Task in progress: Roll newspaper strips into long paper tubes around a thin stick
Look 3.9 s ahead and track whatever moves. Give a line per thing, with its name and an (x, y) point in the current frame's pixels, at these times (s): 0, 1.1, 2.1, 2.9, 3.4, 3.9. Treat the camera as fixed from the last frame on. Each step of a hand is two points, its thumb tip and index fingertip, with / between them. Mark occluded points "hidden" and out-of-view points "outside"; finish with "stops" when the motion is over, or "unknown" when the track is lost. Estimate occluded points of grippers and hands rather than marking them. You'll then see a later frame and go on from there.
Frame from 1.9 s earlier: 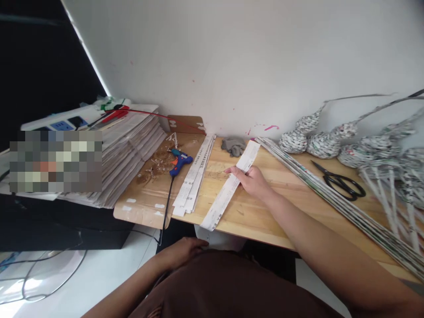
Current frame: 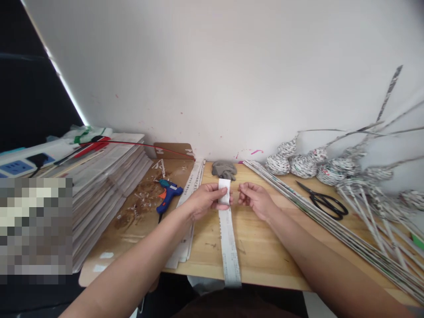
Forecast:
long newspaper strip: (227, 231) (213, 230) stops
right hand: (241, 184)/(242, 192) (224, 164)/(224, 168) (226, 192)/(221, 199) (224, 197)/(220, 196) (227, 193)/(220, 194) (227, 192)/(222, 192)

